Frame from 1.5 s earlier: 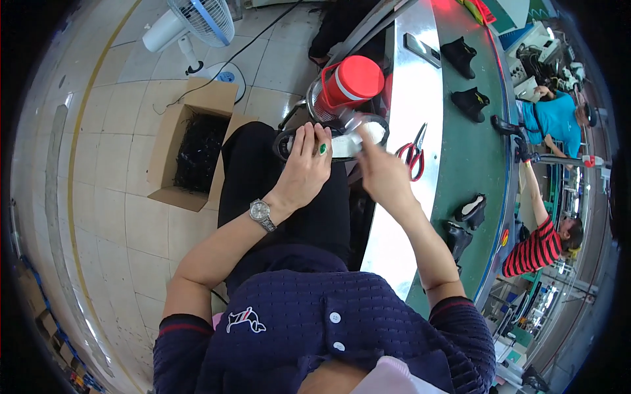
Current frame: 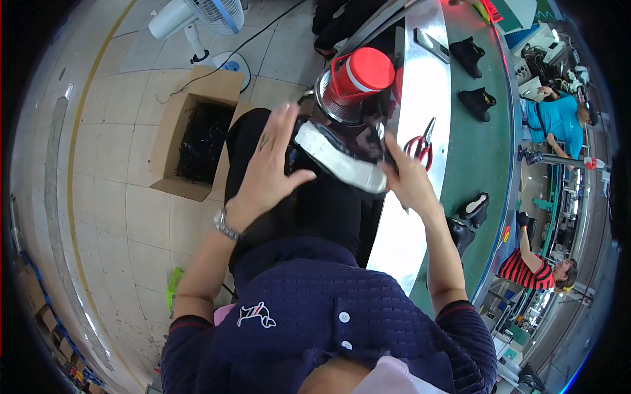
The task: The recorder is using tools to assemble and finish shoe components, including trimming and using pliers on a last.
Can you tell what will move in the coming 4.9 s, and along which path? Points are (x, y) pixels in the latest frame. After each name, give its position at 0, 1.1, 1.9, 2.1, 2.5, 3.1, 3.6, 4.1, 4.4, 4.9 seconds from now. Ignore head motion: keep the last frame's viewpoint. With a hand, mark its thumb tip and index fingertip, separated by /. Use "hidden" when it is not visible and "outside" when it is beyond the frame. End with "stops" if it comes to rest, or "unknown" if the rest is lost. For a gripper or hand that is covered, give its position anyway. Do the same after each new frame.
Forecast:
black ankle boot with white insole: (340, 158) (293, 174) (295, 180) (292, 176) (295, 176) (304, 170) (303, 171) (305, 170) (297, 170) (293, 171)
green-handled lasting pliers: (388, 158) (307, 209) (299, 132) (306, 138) (281, 167) (312, 210) (296, 190) (289, 197) (280, 238) (289, 214)
left hand: (306, 171)/(301, 112) (278, 163)/(292, 154) (294, 165)/(292, 138) (294, 164)/(290, 136) (290, 188)/(286, 149) (278, 180)/(286, 157) (279, 193)/(288, 170) (303, 224)/(298, 188) (309, 230)/(306, 213) (303, 235)/(304, 214)
right hand: (383, 167)/(384, 135) (328, 225)/(297, 192) (312, 155)/(289, 114) (315, 157)/(294, 116) (299, 185)/(276, 143) (341, 216)/(288, 203) (314, 197)/(281, 164) (318, 210)/(281, 173) (313, 229)/(276, 215) (313, 221)/(275, 190)

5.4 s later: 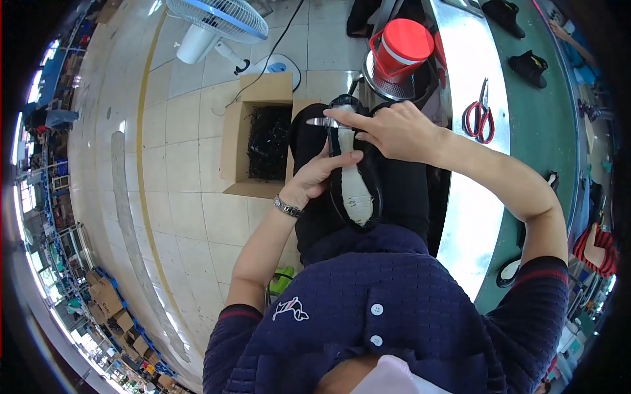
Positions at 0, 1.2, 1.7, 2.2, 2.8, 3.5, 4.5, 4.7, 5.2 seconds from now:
black ankle boot with white insole: (353, 167) (359, 184) (358, 160) (493, 143) (541, 206) stops
black ankle boot with white insole: (528, 69) (528, 69) (528, 69) (528, 69) (530, 78) (536, 132) (329, 179) (347, 169) (362, 168)
green-handled lasting pliers: (347, 124) (412, 215) (484, 187) (483, 188) (483, 188) (483, 188) (471, 199) (449, 189) (387, 137)
thin black strap: hidden hidden hidden hidden hidden (515, 183) (320, 162) (344, 142) (360, 140)
left hand: (358, 162)/(348, 138) (375, 164)/(371, 151) (330, 102)/(386, 115) (438, 92)/(445, 101) (353, 127)/(369, 125) (447, 175)/(448, 110) (317, 168)/(322, 159) (343, 144)/(341, 134) (351, 114)/(345, 96)
right hand: (362, 133)/(325, 107) (394, 212)/(414, 228) (473, 189)/(481, 175) (528, 176)/(533, 165) (522, 67)/(537, 68) (570, 98)/(566, 114) (469, 196)/(471, 189) (443, 195)/(440, 172) (385, 139)/(384, 121)

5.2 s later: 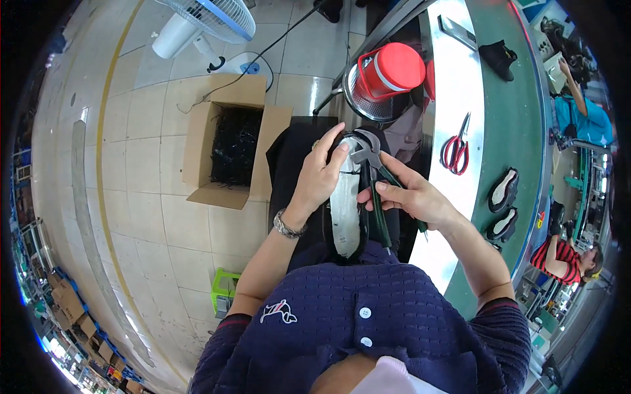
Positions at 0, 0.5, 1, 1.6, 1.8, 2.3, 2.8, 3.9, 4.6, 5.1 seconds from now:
black ankle boot with white insole: (347, 200) (348, 199) (344, 198) (342, 194) (338, 189) (332, 186) (337, 182) (338, 188) (336, 192) (327, 187)
green-handled lasting pliers: (380, 177) (378, 177) (386, 172) (372, 155) (381, 128) (373, 154) (450, 221) stops
red-handled scissors: (456, 148) (456, 148) (456, 148) (456, 148) (456, 148) (456, 148) (456, 148) (406, 249) (432, 230) (454, 160)
thin black strap: (349, 173) (349, 176) (345, 175) (345, 165) (341, 164) (338, 159) (338, 159) (338, 163) (327, 169) (190, 151)
left hand: (343, 147)/(337, 124) (343, 149)/(344, 131) (343, 144)/(341, 131) (338, 140)/(340, 120) (336, 140)/(338, 119) (335, 152)/(333, 124) (338, 183)/(318, 158) (334, 189)/(318, 166) (346, 172)/(345, 155) (209, 160)/(201, 145)
right hand: (379, 181)/(374, 155) (373, 192)/(375, 156) (391, 188)/(381, 144) (375, 166)/(362, 126) (376, 157)/(376, 116) (374, 169)/(372, 129) (444, 203)/(461, 192) (415, 260)/(385, 247) (407, 233)/(412, 239) (435, 168)/(448, 161)

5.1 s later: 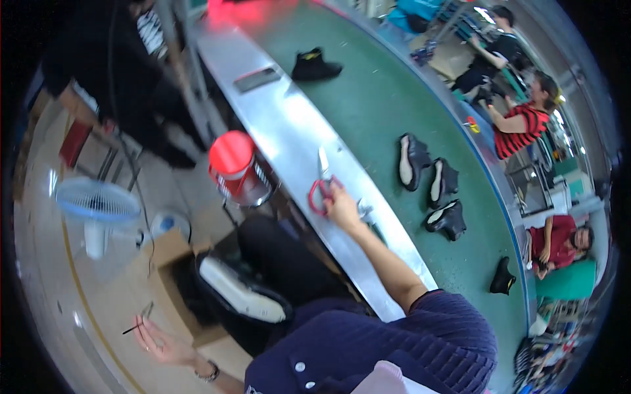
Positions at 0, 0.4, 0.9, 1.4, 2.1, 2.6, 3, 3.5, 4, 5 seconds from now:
black ankle boot with white insole: (242, 292) (242, 292) (263, 226) (253, 209) (241, 224) (257, 240) (256, 235) (254, 237) (251, 239) (251, 233)
green-handled lasting pliers: (371, 221) (374, 223) (380, 221) (365, 213) (281, 217) (280, 239) (262, 196) (268, 195) (252, 216) (238, 244)
left hand: (151, 320)/(143, 313) (212, 294)/(193, 279) (269, 220)/(263, 209) (246, 187)/(241, 197) (264, 242)/(226, 204) (270, 254)/(246, 224) (267, 247)/(248, 225) (264, 245)/(247, 225) (259, 244)/(248, 229) (248, 259)/(232, 242)
right hand: (327, 202)/(334, 186) (362, 226)/(373, 206) (379, 218)/(381, 207) (358, 206)/(360, 199) (288, 226)/(273, 199) (291, 247)/(277, 220) (275, 218)/(256, 193) (278, 213)/(266, 186) (270, 225)/(251, 196) (262, 244)/(233, 218)

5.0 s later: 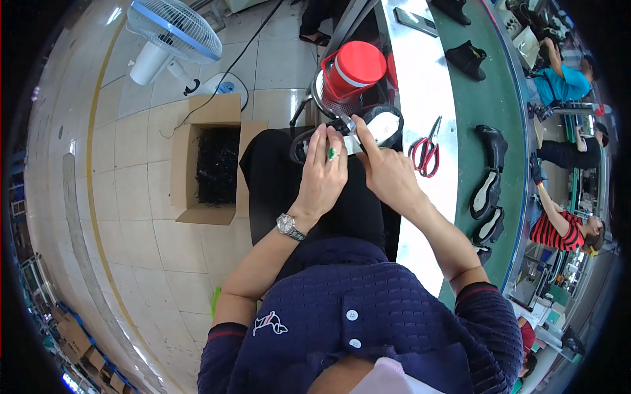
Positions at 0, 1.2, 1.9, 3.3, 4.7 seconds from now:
black ankle boot with white insole: (348, 137) (348, 169) (305, 196) (302, 201) (308, 197)
green-handled lasting pliers: (357, 138) (381, 149) (320, 202) (309, 168) (309, 212)
left hand: (334, 160)/(336, 133) (332, 197)/(309, 151) (293, 203)/(287, 191) (312, 186)/(304, 156) (301, 217)/(297, 180)
right hand: (365, 154)/(361, 111) (381, 163)/(378, 137) (347, 217)/(317, 189) (334, 176)/(297, 151) (336, 216)/(295, 194)

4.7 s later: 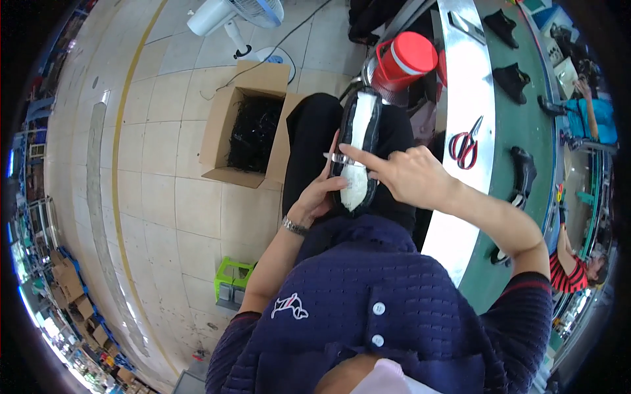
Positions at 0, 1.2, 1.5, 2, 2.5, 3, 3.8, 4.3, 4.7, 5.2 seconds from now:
black ankle boot with white insole: (359, 151) (348, 153) (352, 156) (396, 139) (467, 160) (515, 190) stops
black ankle boot with white insole: (512, 82) (512, 82) (512, 82) (512, 82) (512, 82) (512, 82) (523, 107) (480, 155) (388, 134) (328, 160)
green-handled lasting pliers: (359, 164) (370, 157) (451, 162) (461, 196) (461, 197) (461, 199) (461, 199) (461, 202) (460, 204) (460, 207)
left hand: (343, 178)/(342, 145) (354, 182)/(352, 157) (372, 169)/(351, 130) (394, 179)/(392, 104) (465, 197)/(467, 138) (383, 170)/(377, 139) (369, 165)/(370, 143) (431, 205)/(442, 124) (382, 193)/(363, 115) (315, 157)/(319, 153)
right hand: (382, 178)/(346, 146) (384, 175)/(362, 138) (439, 177)/(455, 153) (449, 207)/(463, 190) (473, 190)/(491, 172) (507, 149)/(521, 150) (537, 104)/(536, 107) (515, 114)/(503, 117) (456, 168)/(464, 155) (460, 205)/(470, 192)

